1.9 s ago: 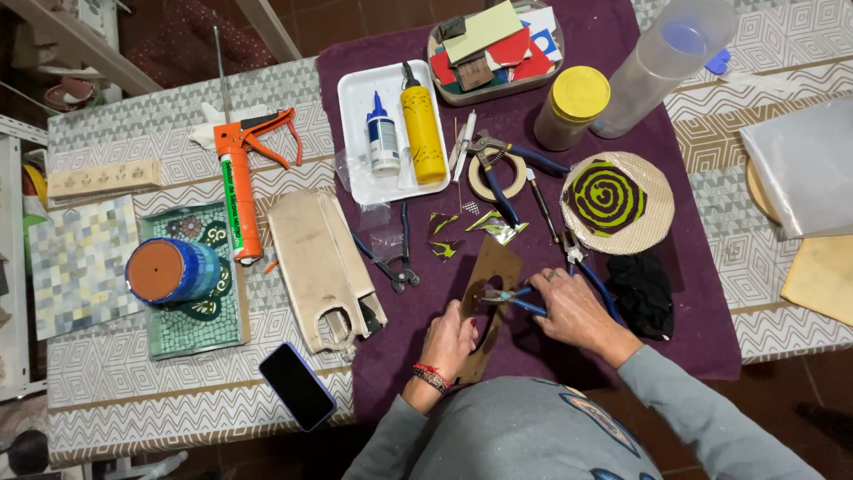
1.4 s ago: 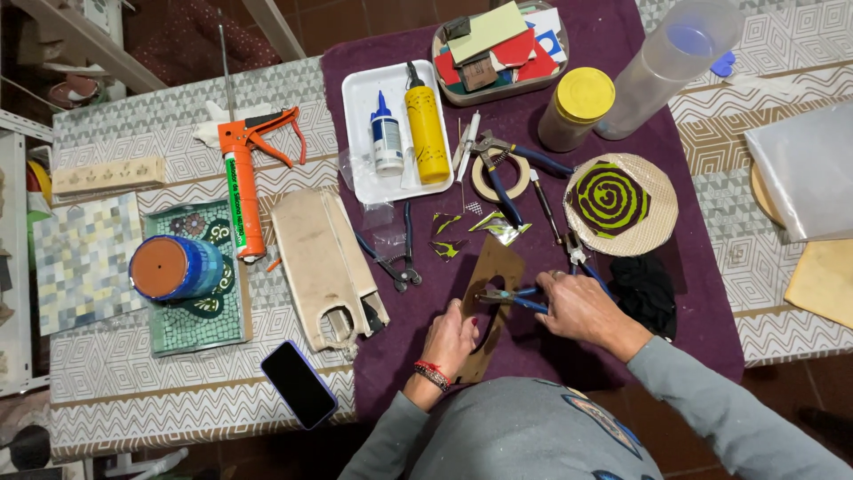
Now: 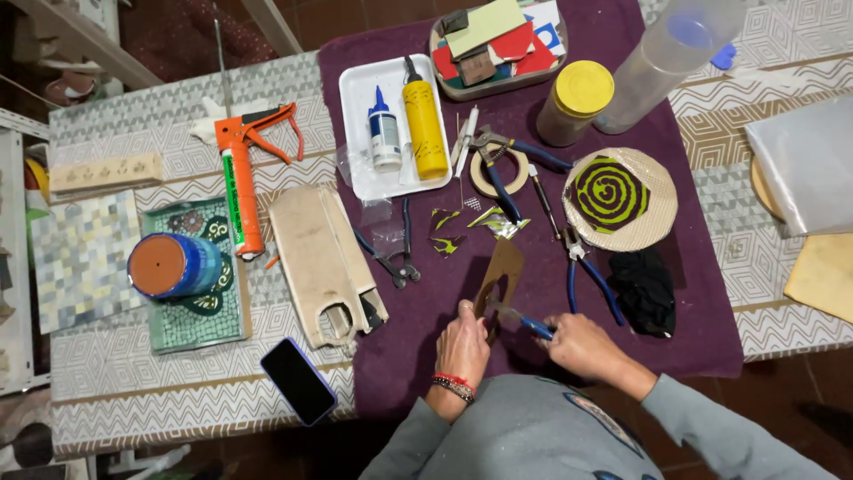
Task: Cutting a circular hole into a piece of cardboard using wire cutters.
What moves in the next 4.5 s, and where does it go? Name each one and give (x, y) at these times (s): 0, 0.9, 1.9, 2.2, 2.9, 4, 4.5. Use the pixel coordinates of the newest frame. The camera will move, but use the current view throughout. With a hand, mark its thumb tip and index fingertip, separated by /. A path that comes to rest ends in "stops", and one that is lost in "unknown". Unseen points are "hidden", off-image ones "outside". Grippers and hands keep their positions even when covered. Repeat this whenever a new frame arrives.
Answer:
blue-handled wire cutters: (526, 321) (510, 327) (535, 311) (543, 302) (527, 294) (538, 301) (539, 316)
right hand: (542, 344)/(546, 341) (522, 338)/(533, 359) (545, 340)/(551, 331) (577, 326)/(572, 273) (551, 268)/(542, 263) (582, 288)/(581, 287) (567, 340)/(568, 317)

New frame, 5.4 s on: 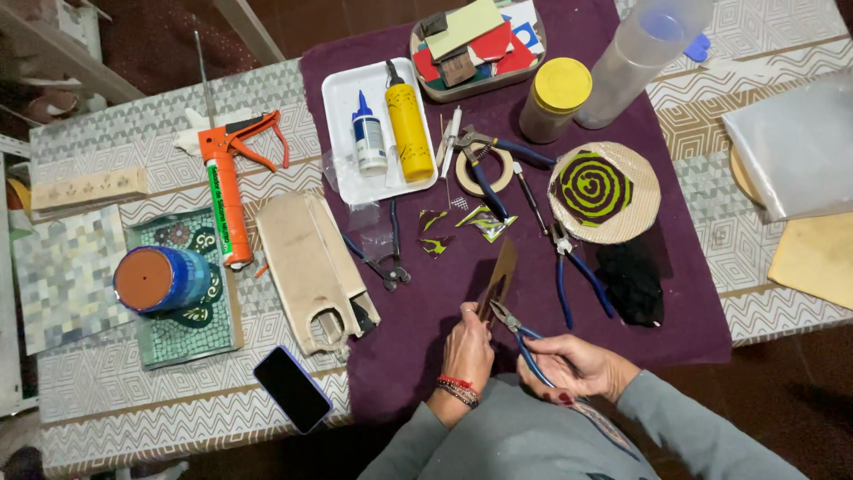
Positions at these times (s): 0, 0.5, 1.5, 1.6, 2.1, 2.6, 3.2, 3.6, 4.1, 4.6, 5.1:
blue-handled wire cutters: (520, 332) (545, 297) (527, 298) (527, 299) (531, 307) (525, 330) (524, 335) (528, 328) (548, 308) (536, 308) (524, 308)
right hand: (530, 342)/(533, 378) (572, 317)/(577, 280) (558, 286)/(559, 282) (561, 286)/(563, 285) (559, 321)/(562, 318) (525, 348)/(538, 363) (534, 339)/(538, 378) (540, 336)/(504, 370) (587, 315)/(584, 281) (578, 294)/(557, 265) (564, 290)/(527, 261)

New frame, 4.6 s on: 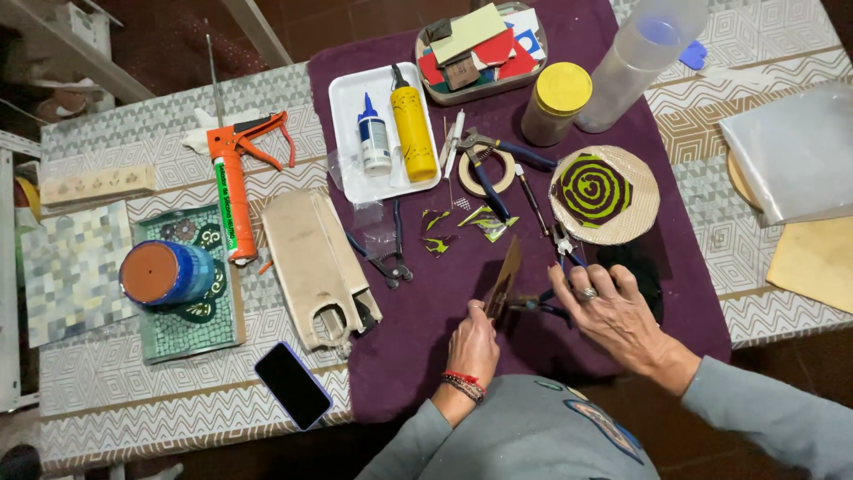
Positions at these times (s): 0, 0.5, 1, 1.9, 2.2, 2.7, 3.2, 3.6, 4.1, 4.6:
blue-handled wire cutters: (538, 303) (527, 302) (519, 298) (534, 304) (531, 319) (525, 325) (527, 327) (561, 307) (529, 284) (525, 285)
right hand: (579, 290)/(559, 260) (566, 285)/(530, 256) (556, 283)/(537, 262) (568, 321)/(566, 316) (545, 343)/(545, 358) (544, 344)/(533, 372) (546, 338)/(514, 366) (573, 333)/(569, 329) (551, 276)/(542, 253) (560, 284)/(536, 247)

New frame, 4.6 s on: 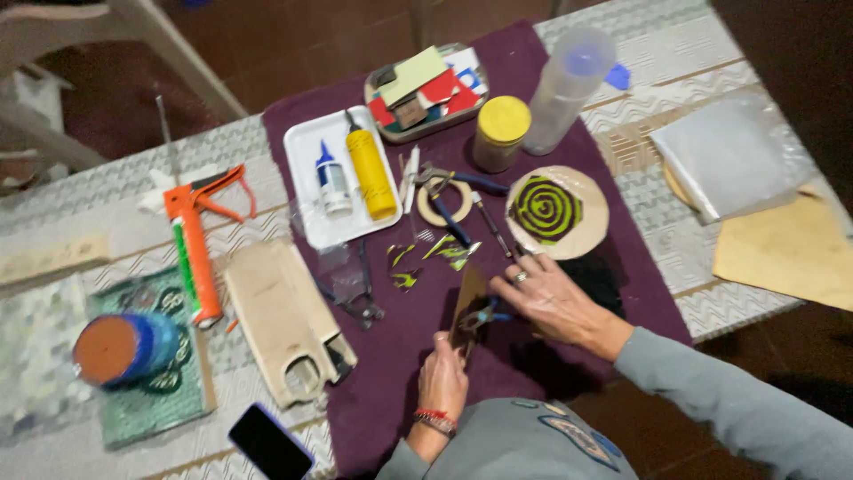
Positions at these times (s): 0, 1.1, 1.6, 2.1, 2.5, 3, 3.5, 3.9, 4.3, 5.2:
brown cardboard piece with hole: (468, 308) (457, 296) (460, 295) (496, 294) (469, 303) (468, 310) stops
blue-handled wire cutters: (490, 315) (480, 311) (495, 298) (528, 293) (492, 303) (488, 313) (488, 316) (487, 319) (488, 321) (495, 329)
left hand: (455, 358)/(449, 342) (447, 334)/(444, 330) (449, 336)/(447, 334) (482, 336)/(479, 332) (459, 347)/(455, 341) (456, 354)/(454, 344) stops
right hand: (523, 310)/(496, 277) (500, 293)/(506, 294) (524, 291)/(526, 280) (562, 300)/(551, 273) (528, 306)/(511, 277) (527, 313)/(510, 286) (522, 307)/(518, 293) (516, 300)/(513, 296) (521, 304)/(516, 301) (523, 339)/(529, 330)

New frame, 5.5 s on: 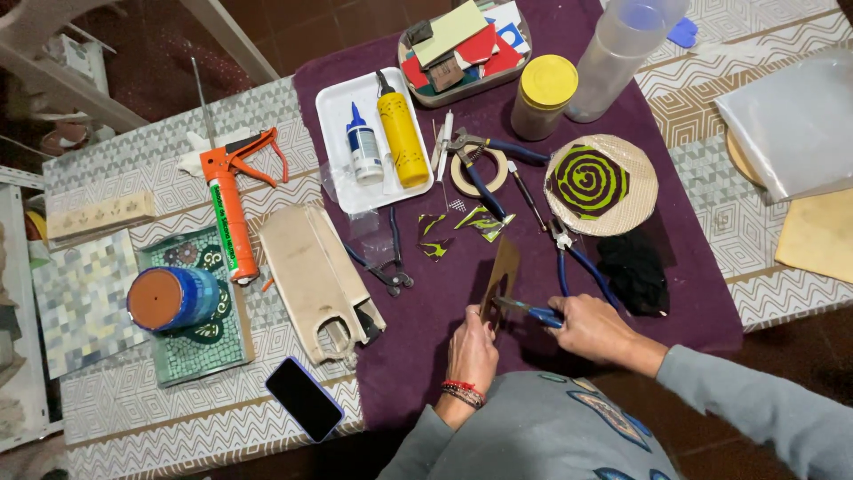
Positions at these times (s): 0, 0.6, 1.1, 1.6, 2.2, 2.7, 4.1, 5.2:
blue-handled wire cutters: (534, 312) (525, 328) (523, 328) (556, 305) (533, 299) (525, 293) (530, 302) (537, 313)
right hand: (555, 328)/(561, 329) (533, 343)/(544, 359) (536, 338)/(543, 365) (577, 330)/(572, 323) (572, 320)/(560, 267) (561, 300)/(546, 263) (565, 298)/(570, 293) (558, 332)/(563, 340)

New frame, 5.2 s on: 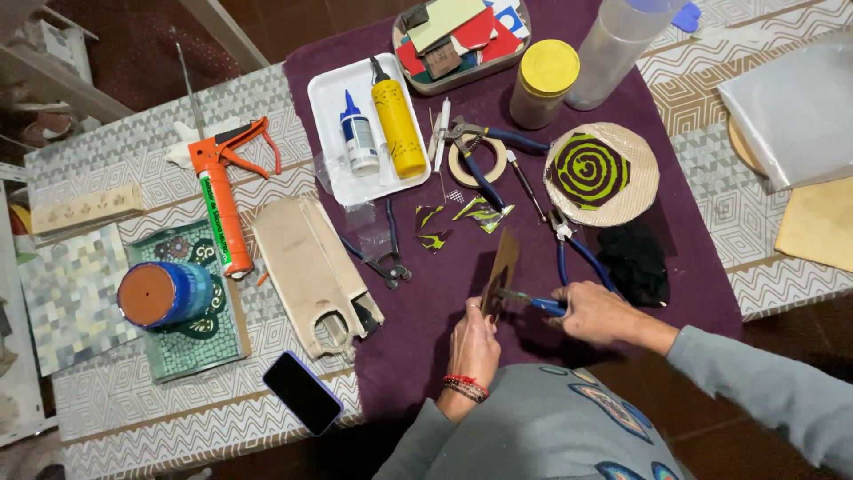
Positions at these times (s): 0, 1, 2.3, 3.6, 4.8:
blue-handled wire cutters: (537, 303) (525, 318) (533, 320) (523, 282) (515, 281)
right hand: (559, 321)/(564, 329) (535, 335)/(544, 351) (554, 342)/(513, 362) (560, 265)/(548, 256) (545, 254)/(536, 253)

